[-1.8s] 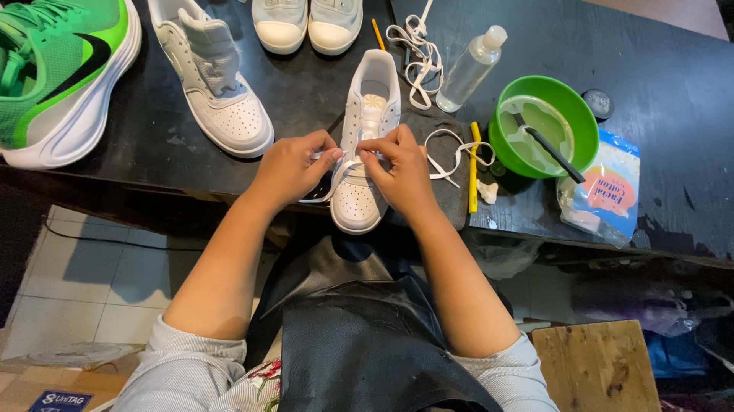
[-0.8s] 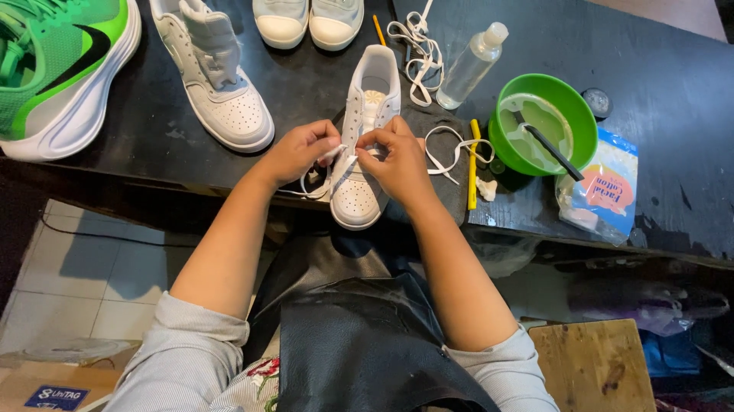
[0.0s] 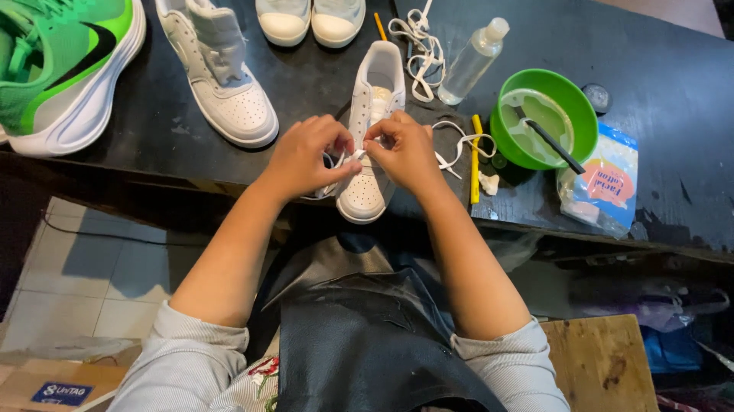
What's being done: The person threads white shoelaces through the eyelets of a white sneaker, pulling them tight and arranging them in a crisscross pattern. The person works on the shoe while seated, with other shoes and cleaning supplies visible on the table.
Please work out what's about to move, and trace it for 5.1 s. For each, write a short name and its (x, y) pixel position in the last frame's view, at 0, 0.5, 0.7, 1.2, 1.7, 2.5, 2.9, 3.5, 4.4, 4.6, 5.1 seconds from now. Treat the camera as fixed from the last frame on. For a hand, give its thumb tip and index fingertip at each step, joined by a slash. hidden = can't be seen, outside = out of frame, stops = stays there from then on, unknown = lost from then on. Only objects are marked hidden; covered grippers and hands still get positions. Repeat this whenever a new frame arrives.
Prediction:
white shoelace: (356, 158) (354, 152) (358, 153) (363, 150) (375, 148) (372, 146) (390, 137) (406, 131) (365, 135) (340, 146) (392, 146)
left hand: (361, 167)/(347, 151) (345, 145)/(348, 141) (349, 150)/(343, 145) (354, 156)/(361, 136) (371, 133)/(359, 139) (370, 135)/(356, 141) (370, 133)/(358, 141) (368, 136)/(355, 142) (304, 125)/(308, 125) (147, 70)/(199, 112) (390, 149)/(404, 135)
right hand: (362, 148)/(366, 142) (369, 146)/(370, 138) (370, 146)/(371, 138) (372, 147)/(371, 139) (385, 139)/(389, 133) (382, 134)/(389, 137) (431, 110)/(440, 96) (498, 91)/(496, 103) (416, 152)/(415, 139) (404, 170)/(408, 170) (402, 149)/(401, 145)

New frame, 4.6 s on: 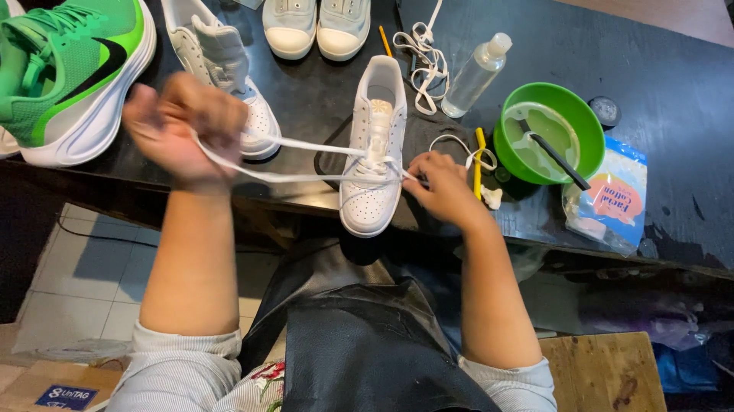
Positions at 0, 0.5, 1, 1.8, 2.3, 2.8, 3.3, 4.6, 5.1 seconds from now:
white shoelace: (338, 160) (389, 161) (384, 180) (376, 148) (392, 203) (385, 167) (385, 168) (394, 171) (394, 170)
left hand: (146, 89)/(197, 129) (386, 165)/(401, 151) (361, 143)/(375, 123) (319, 140)/(312, 151) (352, 173)/(350, 164) (374, 153)/(374, 149) (380, 156)/(378, 154) (385, 154)/(382, 153) (381, 144)/(380, 156)
right hand: (404, 183)/(408, 182) (399, 164)/(399, 160) (423, 157)/(430, 167) (516, 136)/(511, 160) (560, 145)/(544, 160) (396, 168)/(398, 161) (404, 165)/(403, 164) (358, 229)/(366, 225) (422, 182)/(428, 159)

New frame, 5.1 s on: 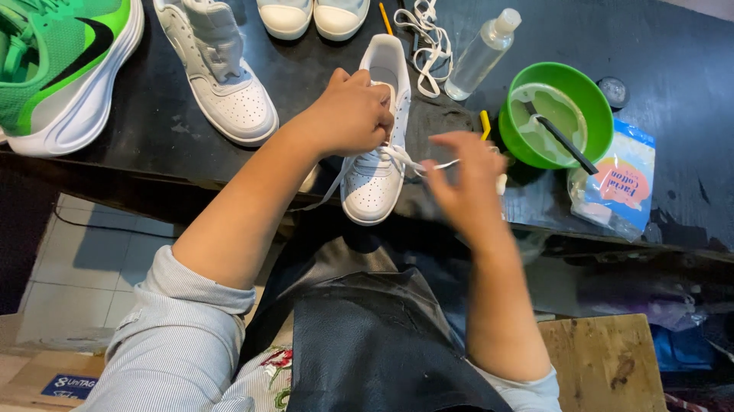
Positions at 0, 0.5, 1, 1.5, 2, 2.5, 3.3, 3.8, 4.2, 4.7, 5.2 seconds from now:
white shoelace: (397, 156) (387, 151) (373, 140) (381, 145) (348, 132) (370, 144) (384, 151) (373, 144) (352, 134) (338, 129) (362, 142)
left hand: (383, 129)/(382, 141) (388, 135)/(386, 133) (335, 106)/(341, 114) (369, 140)/(371, 130) (235, 59)/(243, 70) (324, 107)/(318, 83) (372, 140)/(368, 135) (359, 122)/(353, 137) (281, 87)/(282, 110) (231, 75)/(240, 96) (317, 112)/(314, 111)
right hand: (426, 168)/(432, 143) (402, 148)/(406, 153) (402, 137)/(410, 145) (400, 138)/(408, 146) (399, 143)/(402, 148) (402, 159)/(411, 154) (408, 159)/(411, 155) (395, 137)/(405, 147) (377, 154)/(392, 148) (396, 147)/(390, 130) (412, 147)/(394, 141)

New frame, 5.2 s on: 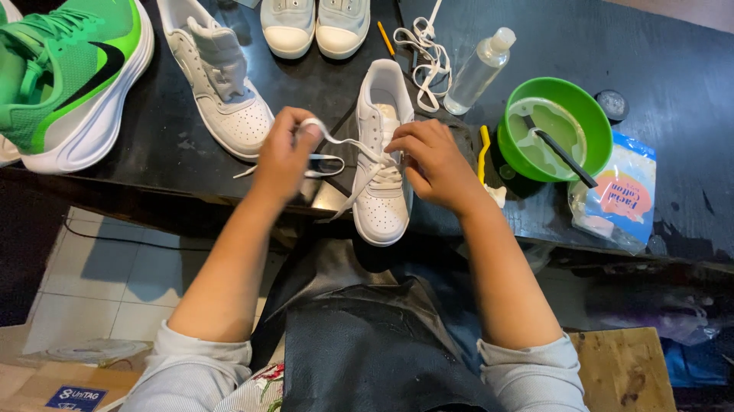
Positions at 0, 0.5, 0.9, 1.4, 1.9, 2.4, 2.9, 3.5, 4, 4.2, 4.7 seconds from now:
white shoelace: (360, 156) (366, 166) (372, 169) (370, 168) (380, 170) (376, 167) (350, 170) (345, 159) (389, 164) (407, 165) (424, 171)
left hand: (316, 127)/(313, 126) (362, 154)/(354, 143) (362, 154)/(356, 154) (361, 158)/(355, 157) (364, 160)/(358, 159) (359, 159)/(355, 160) (329, 139)/(326, 124) (295, 99)/(284, 91) (288, 95)/(283, 77) (347, 122)/(345, 103) (413, 171)/(419, 142)
right hand: (410, 159)/(392, 154) (391, 130)/(374, 86) (393, 123)/(394, 88) (391, 121)/(378, 110) (406, 110)/(400, 84) (412, 115)/(405, 106) (364, 163)/(365, 158) (376, 159)/(374, 157) (529, 103)/(524, 119) (557, 114)/(542, 127) (460, 152)/(471, 144)

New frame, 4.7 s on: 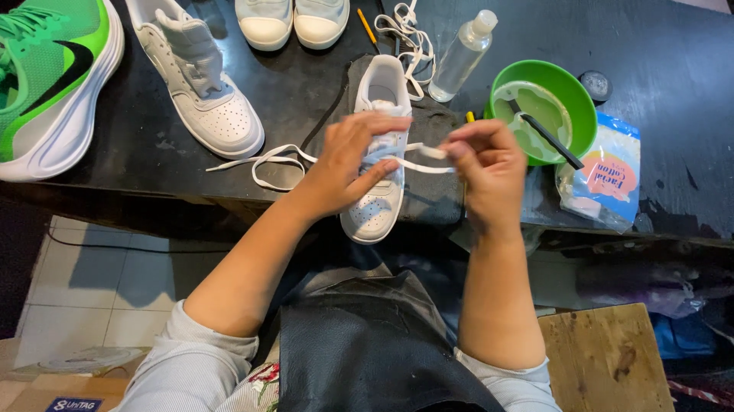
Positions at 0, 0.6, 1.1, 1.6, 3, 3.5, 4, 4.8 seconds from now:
white shoelace: (411, 162) (378, 153) (377, 149) (420, 161) (387, 167) stops
left hand: (399, 163)/(405, 133) (281, 99)/(296, 124) (391, 159)/(393, 153) (380, 164)/(386, 154) (381, 154)/(378, 150) (380, 155)/(383, 150) (387, 150)/(385, 154) (390, 151)/(390, 153)
right hand: (446, 141)/(457, 133) (460, 131)/(477, 124) (386, 167)/(378, 130) (547, 127)/(548, 126) (399, 160)/(402, 158) (397, 160)/(402, 159) (397, 175)/(404, 169) (405, 154)/(413, 182)

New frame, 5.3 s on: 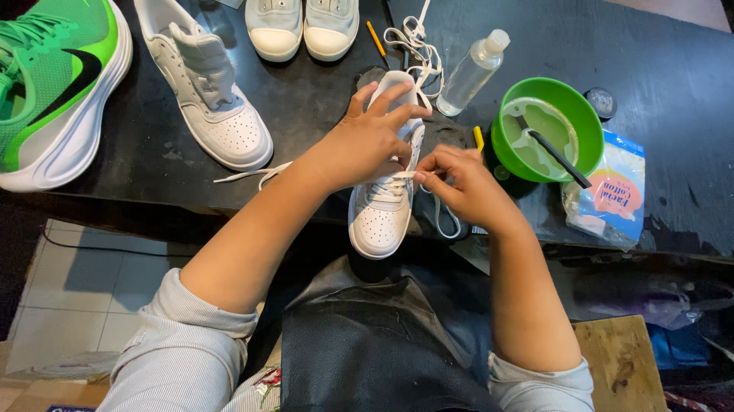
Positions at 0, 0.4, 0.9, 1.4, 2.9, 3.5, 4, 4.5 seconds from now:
white shoelace: (398, 180) (406, 178) (362, 165) (384, 172) (358, 164) (400, 170) (389, 177) (402, 175)
left hand: (395, 169)/(396, 167) (402, 154)/(392, 156) (181, 82)/(205, 80) (366, 139)/(366, 136) (192, 87)/(200, 79) (394, 194)/(401, 177) (367, 191)/(362, 167) (354, 186)/(344, 188)
right hand: (414, 176)/(417, 179) (412, 170)/(415, 171) (414, 175)/(414, 180) (409, 174)/(411, 176) (412, 170)/(407, 169) (451, 182)/(443, 138) (401, 197)/(414, 153) (512, 146)/(512, 148)

